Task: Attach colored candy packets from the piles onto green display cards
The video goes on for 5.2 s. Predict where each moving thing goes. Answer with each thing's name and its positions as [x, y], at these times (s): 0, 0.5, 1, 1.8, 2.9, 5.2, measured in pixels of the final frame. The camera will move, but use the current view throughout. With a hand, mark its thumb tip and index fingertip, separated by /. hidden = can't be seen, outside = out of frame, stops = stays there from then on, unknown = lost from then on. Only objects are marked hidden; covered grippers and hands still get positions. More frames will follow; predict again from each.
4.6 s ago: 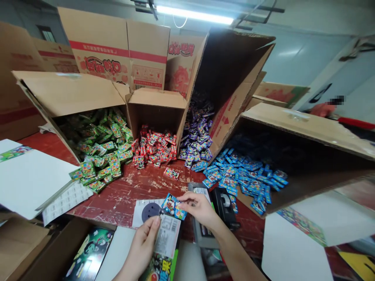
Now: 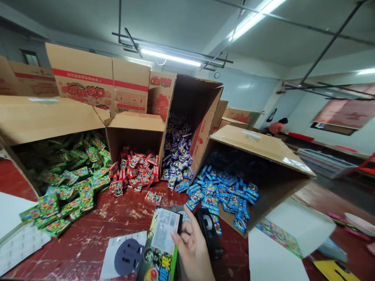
green display card: [161, 246] hidden hidden outside outside hidden
purple candy packet: hidden [175, 183] [175, 209] [141, 247] hidden hidden
red candy packet: [153, 198] [153, 198] [153, 198] [153, 198] [161, 201] hidden
right hand: [173, 235]/[183, 209] [171, 189]/[170, 177] [176, 205]/[175, 209] [150, 247]/[143, 235] [166, 203]/[167, 198] [135, 207]/[136, 204]

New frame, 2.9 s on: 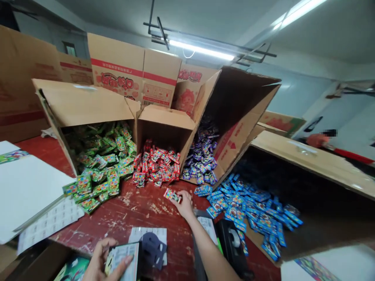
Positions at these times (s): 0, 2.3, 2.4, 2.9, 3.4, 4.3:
green display card: [122, 263] hidden outside outside outside outside
green candy packet: hidden [145, 196] [160, 203] [142, 227] [142, 242] hidden
right hand: [176, 199]/[178, 194] [148, 197]/[149, 194] [159, 198]/[157, 197] [145, 226]/[144, 213] [143, 253]/[138, 237] [141, 274]/[150, 250]

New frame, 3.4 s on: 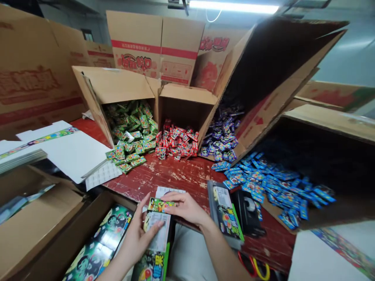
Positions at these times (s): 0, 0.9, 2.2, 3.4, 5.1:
green display card: [154, 246] [146, 257] [146, 263] [156, 254] [161, 225]
left hand: [159, 218]/[149, 197] [154, 221]/[146, 208] [151, 221]/[150, 224] [170, 218]/[166, 221] [165, 213]/[151, 195]
right hand: [163, 212]/[159, 201] [162, 226]/[168, 212] [158, 223]/[158, 222] [175, 196]/[177, 181] [187, 228]/[198, 209]

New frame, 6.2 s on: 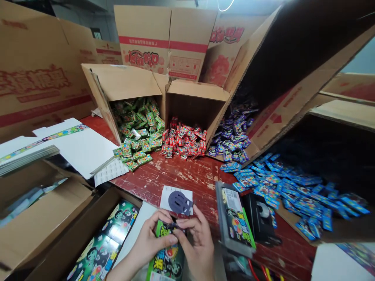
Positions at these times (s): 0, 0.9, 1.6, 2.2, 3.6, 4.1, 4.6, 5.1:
green display card: [167, 254] [165, 257] [166, 259] [164, 264] [189, 201] [311, 236] [366, 266] [366, 266]
green display card: [236, 217] [236, 217] [236, 217] [236, 217] [236, 217] [236, 217] [236, 217] [217, 216]
left hand: [175, 233]/[172, 224] [166, 221]/[159, 220] [169, 215]/[169, 216] [174, 228]/[169, 223] unknown
right hand: [180, 225]/[195, 206] [182, 224]/[190, 209] [177, 217]/[187, 196] [180, 223]/[184, 207] [188, 215]/[193, 199] [293, 234]/[295, 228] [275, 226]/[273, 219] [198, 194]/[199, 187]

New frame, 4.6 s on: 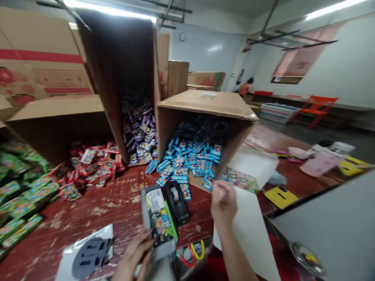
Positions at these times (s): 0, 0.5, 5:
green display card: [160, 216] [171, 213] [118, 240]
left hand: [160, 252]/[162, 235] [181, 248]/[184, 223] [128, 227]/[127, 223]
right hand: [209, 187]/[207, 182] [162, 199]/[160, 191] unknown

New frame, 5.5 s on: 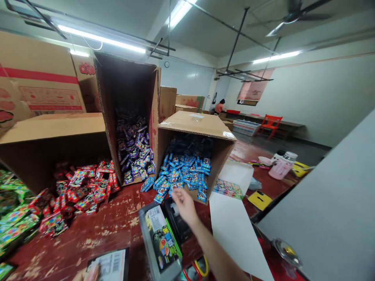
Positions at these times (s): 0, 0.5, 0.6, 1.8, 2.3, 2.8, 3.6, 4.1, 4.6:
blue candy packet: [178, 190] [181, 201] [163, 208] hidden hidden hidden hidden hidden hidden
purple candy packet: hidden hidden hidden hidden [150, 178] [140, 208] outside hidden hidden
right hand: [167, 198]/[168, 198] [173, 186]/[173, 189] [163, 199]/[162, 192] [128, 207]/[130, 204] [154, 178]/[154, 181] [142, 196]/[142, 193] outside [110, 250]/[114, 249] [138, 199]/[138, 202]

